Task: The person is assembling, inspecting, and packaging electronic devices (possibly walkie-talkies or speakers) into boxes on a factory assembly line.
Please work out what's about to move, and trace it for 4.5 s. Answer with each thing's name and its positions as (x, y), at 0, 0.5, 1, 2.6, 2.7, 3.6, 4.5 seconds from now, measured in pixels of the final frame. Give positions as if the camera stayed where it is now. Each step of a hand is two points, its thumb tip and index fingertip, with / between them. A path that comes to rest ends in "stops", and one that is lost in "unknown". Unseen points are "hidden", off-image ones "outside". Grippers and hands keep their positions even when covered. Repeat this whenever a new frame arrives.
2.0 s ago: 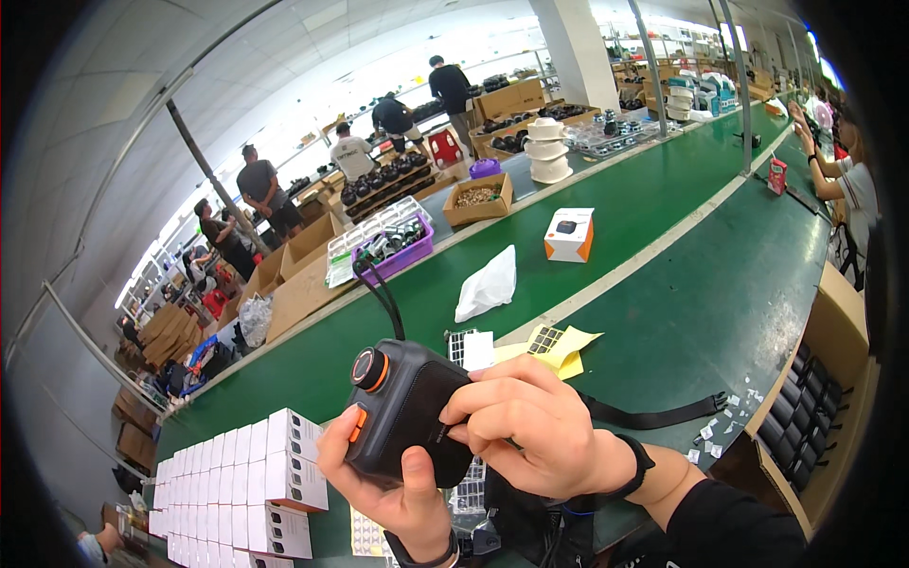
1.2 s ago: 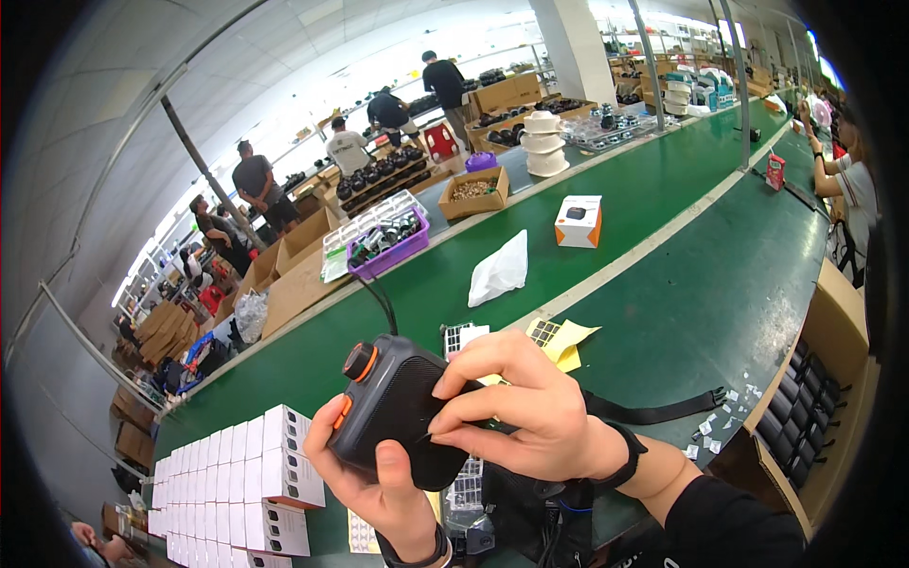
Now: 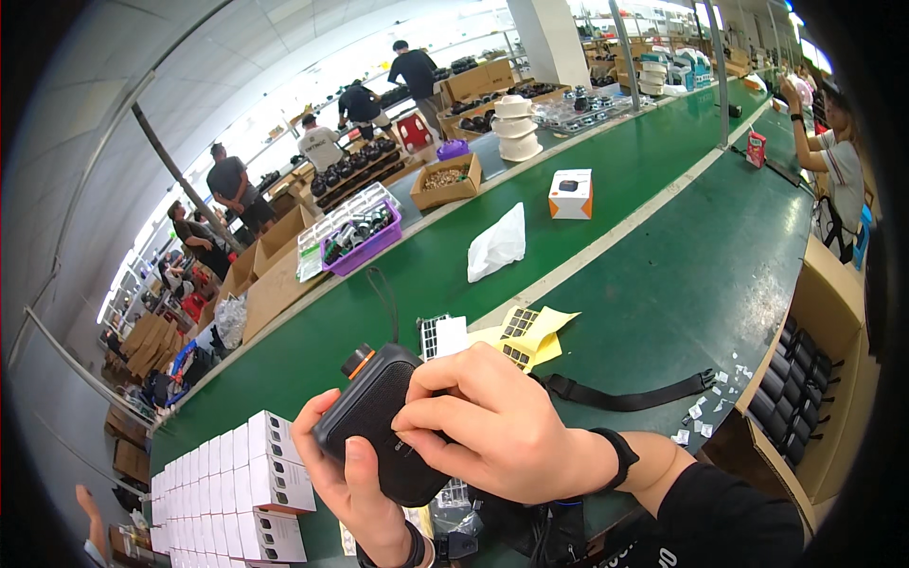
black portable speaker with orange knob: (381, 423) (391, 421) (386, 421) (360, 421) (362, 423) (380, 465) (393, 459)
white printed sticker: hidden hidden hidden (365, 451) (369, 456) (399, 495) hidden
left hand: (343, 436)/(327, 395) (352, 437)/(321, 397) (300, 434)/(337, 391) (375, 501)/(289, 401) (388, 502)/(289, 405) (429, 565)/(313, 424) (482, 535)/(343, 440)
right hand: (418, 434)/(404, 419) (404, 432)/(403, 318) (457, 506)/(378, 319) (397, 473)/(389, 334) (403, 476)/(385, 335) (433, 508)/(433, 491) (444, 493)/(428, 494)

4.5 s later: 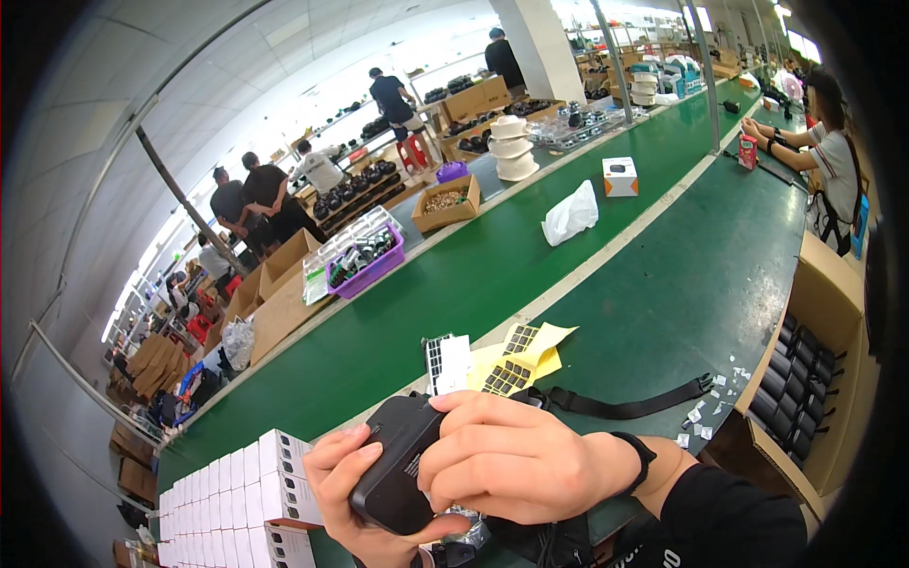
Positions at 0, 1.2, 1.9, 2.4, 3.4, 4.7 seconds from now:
left hand: (485, 534)/(355, 449) (473, 519)/(355, 434) (462, 518)/(352, 432) (464, 514)/(352, 434) (474, 502)/(363, 434) (405, 483)/(330, 428)
right hand: (448, 493)/(433, 492) (445, 490)/(422, 487) (438, 491)/(427, 482) (435, 493)/(425, 483) (441, 479)/(445, 471) (394, 481)/(384, 470)

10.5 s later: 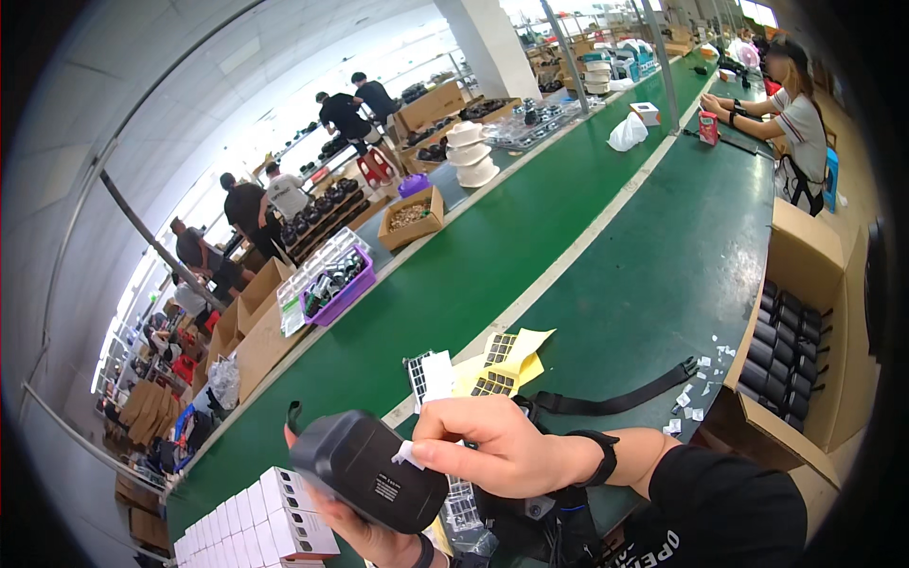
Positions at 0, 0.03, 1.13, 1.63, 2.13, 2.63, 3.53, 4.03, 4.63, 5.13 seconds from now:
black portable speaker with orange knob: (369, 470) (371, 470) (355, 477) (366, 516) (457, 567) outside outside outside outside outside
white printed sticker: (408, 454) (409, 453) (499, 299) (617, 391) (666, 431) (633, 486) stops
left hand: (307, 503)/(296, 447) (307, 500)/(299, 445) (286, 494)/(299, 448) (319, 498)/(363, 441) (412, 551)/(441, 521) outside/(551, 557) outside outside outside outside
right hand: (420, 454)/(427, 458) (420, 451)/(427, 459) (498, 311)/(520, 308) (613, 427)/(615, 426) (651, 463)/(646, 448) outside/(553, 557) outside outside/(404, 559) outside/(410, 566) outside

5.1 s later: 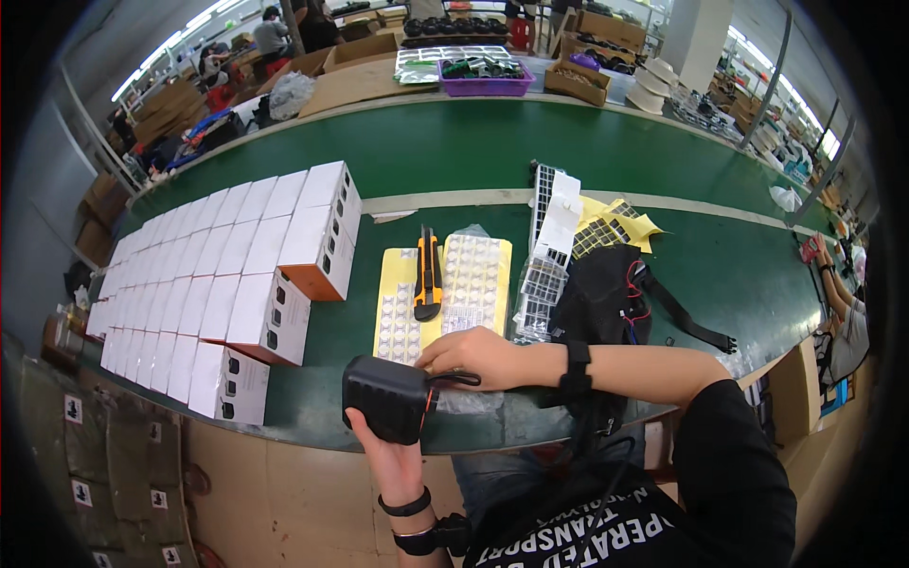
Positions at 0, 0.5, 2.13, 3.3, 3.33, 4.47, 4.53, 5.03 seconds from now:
black portable speaker with orange knob: (386, 399) (455, 445) (523, 449) (545, 463) (545, 463) (565, 464) (551, 464) (545, 476)
white printed sticker: hidden hidden hidden (634, 471) (634, 471) (639, 471) (637, 472) (590, 505)
left hand: (346, 411)/(370, 379) (484, 489)/(401, 412) (592, 486)/(486, 401) (615, 498)/(518, 411) (615, 498)/(518, 411) unknown
right hand: (446, 377)/(434, 369) (595, 390)/(575, 382) (680, 405)/(670, 389) (643, 462)/(613, 404) (644, 462)/(613, 404) (653, 455)/(628, 421) (651, 454)/(627, 424) (658, 483)/(703, 357)

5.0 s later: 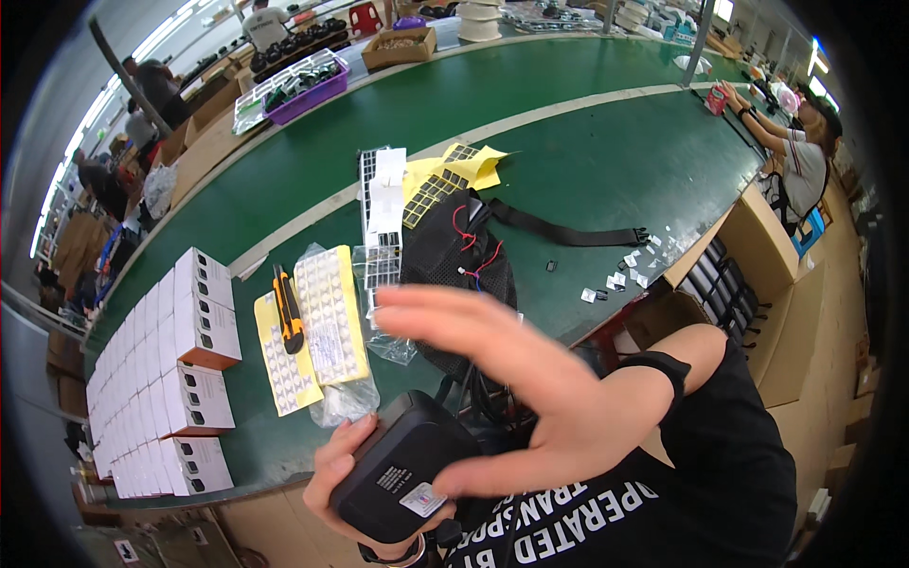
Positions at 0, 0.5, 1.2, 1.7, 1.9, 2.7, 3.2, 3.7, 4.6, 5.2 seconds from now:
black portable speaker with orange knob: (405, 469) (422, 431) (421, 87) (477, 70) stops
white printed sticker: (422, 500) (453, 464) hidden hidden hidden hidden hidden hidden hidden hidden
white and orange product box: (207, 332) (207, 332) (207, 332) (199, 326) (196, 329) (362, 399) (360, 379) (345, 373) (366, 366) (368, 362)
left hand: (468, 510)/(323, 450) (463, 459)/(381, 436) (211, 388)/(167, 391) (216, 340)/(182, 327) (208, 341)/(174, 332) (395, 427)/(336, 376) (399, 402)/(338, 335) (373, 393)/(320, 331) (400, 369)/(330, 323) (401, 377)/(325, 320)
right hand: (446, 484)/(389, 340) (394, 293)/(391, 320) (432, 107)/(453, 91) (439, 87)/(455, 47) (399, 114)/(393, 69) (396, 404)/(337, 372) (418, 389)/(358, 346) (389, 367)/(335, 330) (388, 320)/(354, 328) (393, 318)/(395, 314)

